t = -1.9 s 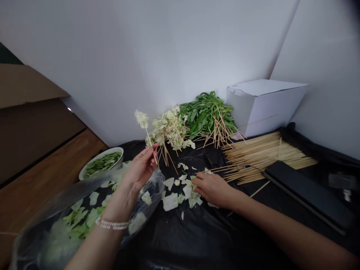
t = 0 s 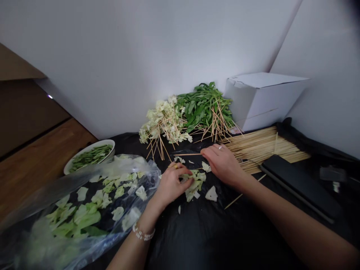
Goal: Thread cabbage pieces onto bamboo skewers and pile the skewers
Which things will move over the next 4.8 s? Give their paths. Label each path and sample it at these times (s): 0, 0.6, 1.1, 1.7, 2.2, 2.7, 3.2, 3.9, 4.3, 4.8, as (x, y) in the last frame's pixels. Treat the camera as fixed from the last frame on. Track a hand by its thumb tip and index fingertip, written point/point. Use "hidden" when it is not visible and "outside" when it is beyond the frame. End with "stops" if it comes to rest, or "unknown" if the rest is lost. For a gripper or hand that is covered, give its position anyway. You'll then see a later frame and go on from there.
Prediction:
bamboo skewer: (198, 154) (194, 157) (193, 161) (192, 162) (193, 164) stops
bunch of pale green cabbage pieces: (184, 178) (178, 163) (173, 161) (170, 159) (173, 160) (173, 160) (169, 161) stops
left hand: (193, 178)/(194, 175) (176, 159)/(174, 161) (167, 156)/(171, 155) (173, 160)/(169, 155) (175, 162)/(172, 155) (176, 162)/(171, 156) (175, 160)/(172, 157) (172, 160)/(170, 158) (170, 159)/(168, 158) (173, 160)/(170, 159)
right hand: (206, 156)/(202, 156) (204, 162)/(196, 158) (203, 164)/(195, 161) (203, 165)/(196, 162) (204, 167)/(197, 165) stops

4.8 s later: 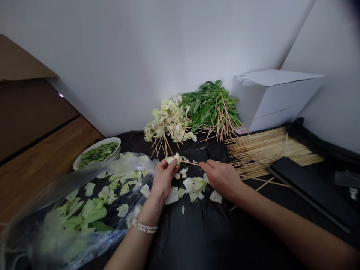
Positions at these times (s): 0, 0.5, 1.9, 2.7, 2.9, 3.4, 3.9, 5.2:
left hand: (178, 159)/(175, 158) (179, 161)/(174, 160) (162, 156)/(167, 157) (174, 155)/(171, 157) (173, 155)/(171, 157) (175, 157)/(170, 158) (176, 157)/(174, 159) (169, 160)/(174, 152)

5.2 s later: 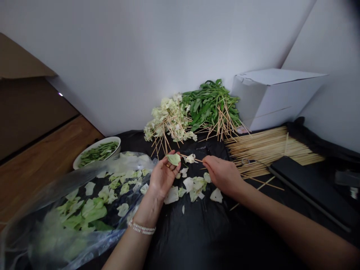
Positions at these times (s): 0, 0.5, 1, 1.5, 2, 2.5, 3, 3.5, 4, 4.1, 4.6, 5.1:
bunch of pale green cabbage pieces: (179, 159) (182, 161) (182, 161) (183, 161) (184, 163) (183, 162) (185, 162) (189, 155) (188, 156) (188, 158) (187, 159) (188, 161)
small white cabbage piece: (184, 171) (184, 171) (184, 171) (184, 171) (184, 171) (184, 171) (184, 171) (183, 171) (176, 156) (174, 154) (175, 154) (177, 156)
left hand: (169, 159)/(174, 151) (177, 162)/(175, 152) (181, 162)/(174, 152) (178, 160)/(174, 152) (180, 160)/(177, 153) (176, 160)/(173, 153) (181, 162)/(178, 154) (183, 166)/(183, 165) (177, 159)/(174, 158) (175, 158)/(171, 157) (177, 159)/(173, 157) (180, 160)/(176, 159)

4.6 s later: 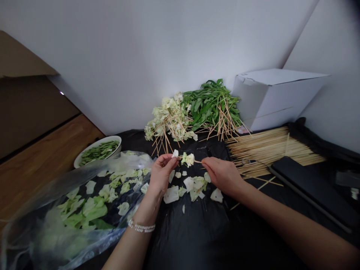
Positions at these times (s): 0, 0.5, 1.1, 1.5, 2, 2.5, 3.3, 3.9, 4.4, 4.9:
small white cabbage piece: (175, 154) (178, 155) (180, 156) (182, 156) (183, 157) (185, 151) (183, 154) (181, 158) stops
tiny pale cabbage piece: (178, 175) (178, 175) (178, 175) (178, 175) (178, 175) (178, 175) (179, 171) (175, 155) (178, 157) (179, 159)
left hand: (178, 158)/(174, 157) (180, 160)/(177, 158) (182, 161)/(180, 159) (183, 161)/(181, 159) (183, 162)/(182, 160) (180, 162)/(181, 156) (179, 171)/(180, 170) (176, 158)/(173, 152) (176, 157)/(173, 154) (178, 158)/(176, 157)

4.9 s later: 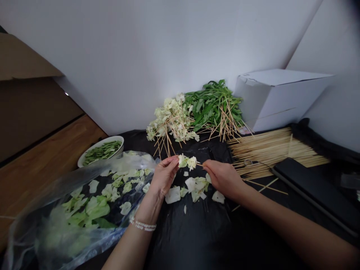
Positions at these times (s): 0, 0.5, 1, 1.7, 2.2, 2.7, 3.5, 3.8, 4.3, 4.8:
bamboo skewer: (201, 165) (201, 165) (201, 165) (194, 150) (202, 144) (210, 137) (180, 122) (174, 118) hidden hidden
bunch of pale green cabbage pieces: (191, 162) (192, 163) (192, 162) (171, 136) (189, 114) (213, 99) (182, 102) (176, 99) hidden hidden
left hand: (180, 159)/(178, 157) (181, 159)/(179, 158) (183, 159)/(180, 158) (168, 152)/(170, 152) (209, 176)/(208, 167) (219, 173)/(219, 172) (189, 121)/(190, 120) (180, 115)/(180, 113) (222, 156)/(224, 158) (244, 171)/(236, 168)
right hand: (206, 168)/(204, 171) (210, 169)/(206, 173) (204, 167)/(204, 172) (208, 160)/(206, 165) (206, 160)/(201, 162) (213, 149)/(207, 150) (200, 173)/(196, 170) (200, 174)/(198, 174) (232, 142)/(223, 138) (246, 130)/(235, 129)

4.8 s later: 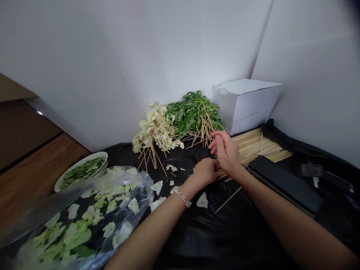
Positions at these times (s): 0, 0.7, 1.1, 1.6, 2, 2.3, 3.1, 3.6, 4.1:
bamboo skewer: hidden (202, 164) (186, 156) (194, 157) (196, 158) (187, 159) (183, 171) (184, 172) (185, 173)
flat white cabbage piece: (175, 194) (175, 194) (175, 194) (175, 194) (176, 193) (166, 174) (158, 170) (161, 170) (163, 171)
left hand: (225, 174)/(219, 171) (192, 165)/(193, 166) (157, 166)/(158, 166) (176, 180)/(175, 177) (175, 192)/(176, 190) (167, 176)/(163, 176) (161, 171)/(158, 172) (163, 172)/(161, 174) (165, 174)/(164, 175)
right hand: (217, 137)/(210, 136) (200, 152)/(200, 155) (203, 155)/(197, 154) (203, 158)/(203, 159) (205, 158)/(203, 158) (195, 163)/(190, 157) (192, 175)/(186, 171) (195, 177)/(188, 174) (196, 177)/(190, 176)

